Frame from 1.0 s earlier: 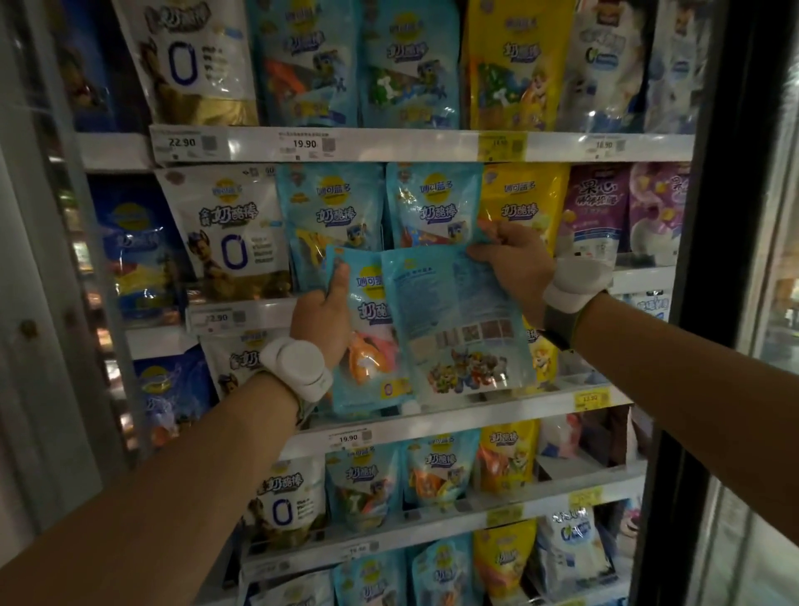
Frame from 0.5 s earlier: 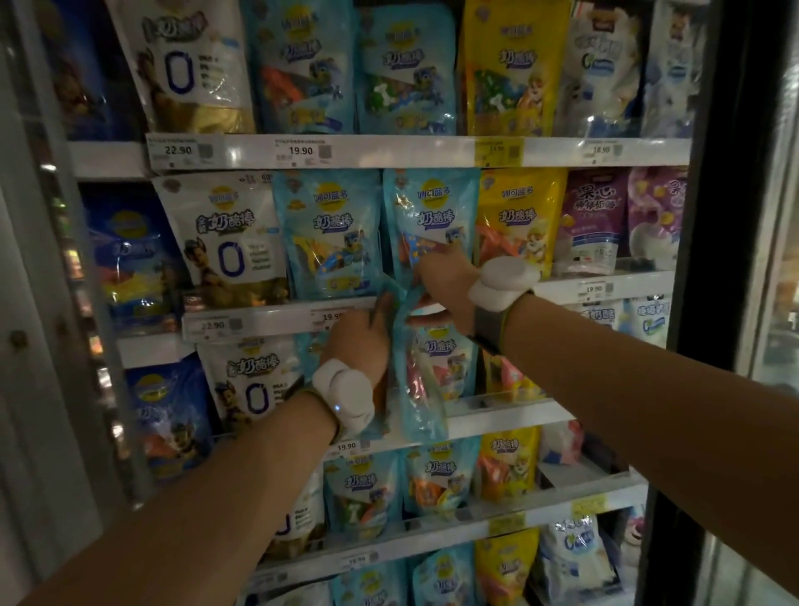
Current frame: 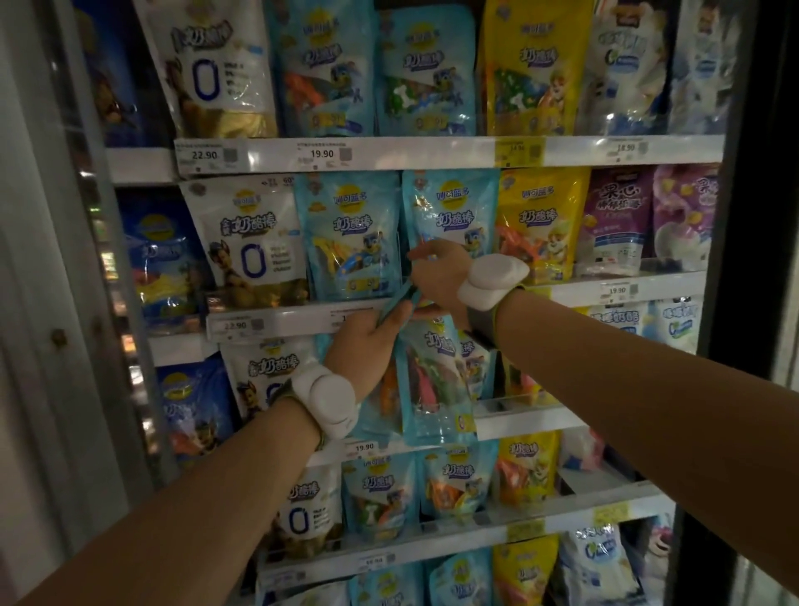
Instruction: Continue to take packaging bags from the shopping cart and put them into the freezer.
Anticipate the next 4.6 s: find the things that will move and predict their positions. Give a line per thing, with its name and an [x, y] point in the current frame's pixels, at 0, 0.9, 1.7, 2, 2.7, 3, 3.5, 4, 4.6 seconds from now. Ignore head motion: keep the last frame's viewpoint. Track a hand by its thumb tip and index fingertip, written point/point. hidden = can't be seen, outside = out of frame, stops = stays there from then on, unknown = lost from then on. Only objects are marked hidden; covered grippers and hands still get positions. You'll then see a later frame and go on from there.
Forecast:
light blue cheese stick pouch with green contents: [433, 372] [443, 360] [432, 344] [436, 330] [458, 313] [469, 247] [471, 195] [448, 197] [444, 207]
light blue cheese stick pouch with orange contents: [382, 379] [395, 375] [381, 372] [383, 366] [387, 326] [380, 327] [356, 334] [339, 337] [332, 337]
left hand: [413, 290]/[402, 328] [425, 303]/[400, 344] [403, 289]/[383, 332] [401, 281]/[395, 310] [385, 260]/[384, 286] [372, 259]/[370, 295] [349, 266]/[342, 302] [336, 270]/[327, 310] [332, 268]/[331, 299]
right hand: [413, 274]/[406, 263] [423, 263]/[411, 241] [417, 265]/[458, 270] [388, 334]/[442, 306] [408, 319]/[476, 266] [425, 270]/[506, 213] [415, 202]/[505, 158] [402, 206]/[482, 162] [397, 210]/[477, 177]

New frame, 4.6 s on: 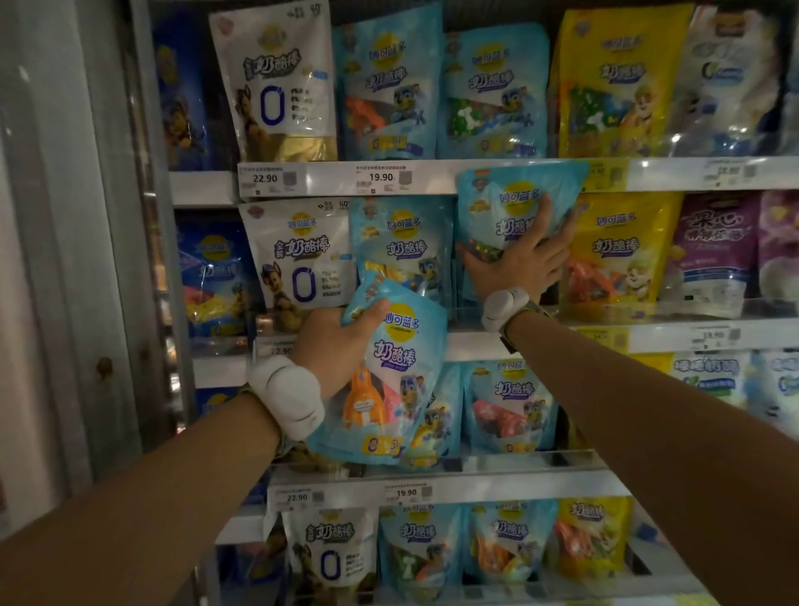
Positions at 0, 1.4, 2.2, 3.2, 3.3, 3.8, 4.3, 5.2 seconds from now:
light blue cheese stick pouch with green contents: [513, 235] [508, 260] stops
light blue cheese stick pouch with orange contents: [382, 374] [404, 336] [402, 300] [398, 250] [401, 246] [404, 241] [404, 240] [405, 263]
left hand: [386, 298]/[383, 330] [386, 266]/[382, 305] [334, 227]/[382, 262] [441, 295]/[360, 211] [438, 292]/[362, 211] [445, 279]/[359, 216] [440, 281]/[357, 217] [405, 277]/[357, 248]
right hand: [456, 236]/[549, 201] [399, 278]/[399, 263] [409, 234]/[416, 228] [390, 185]/[390, 172] [392, 178]/[393, 162] [397, 175]/[395, 161] [399, 177]/[400, 168] [427, 213]/[400, 188]

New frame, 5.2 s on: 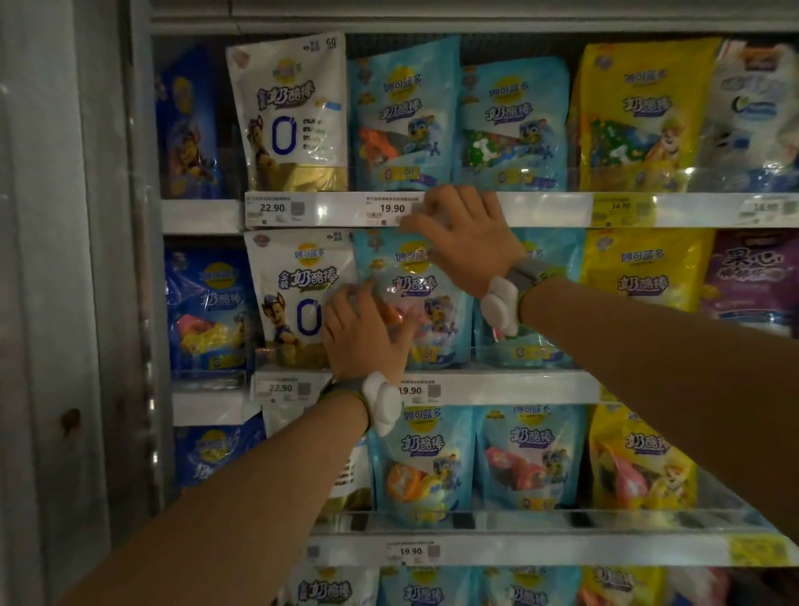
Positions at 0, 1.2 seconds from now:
left hand: [415, 313]/[366, 280] [357, 286]/[377, 258]
right hand: [440, 246]/[412, 220] [461, 269]/[454, 265]

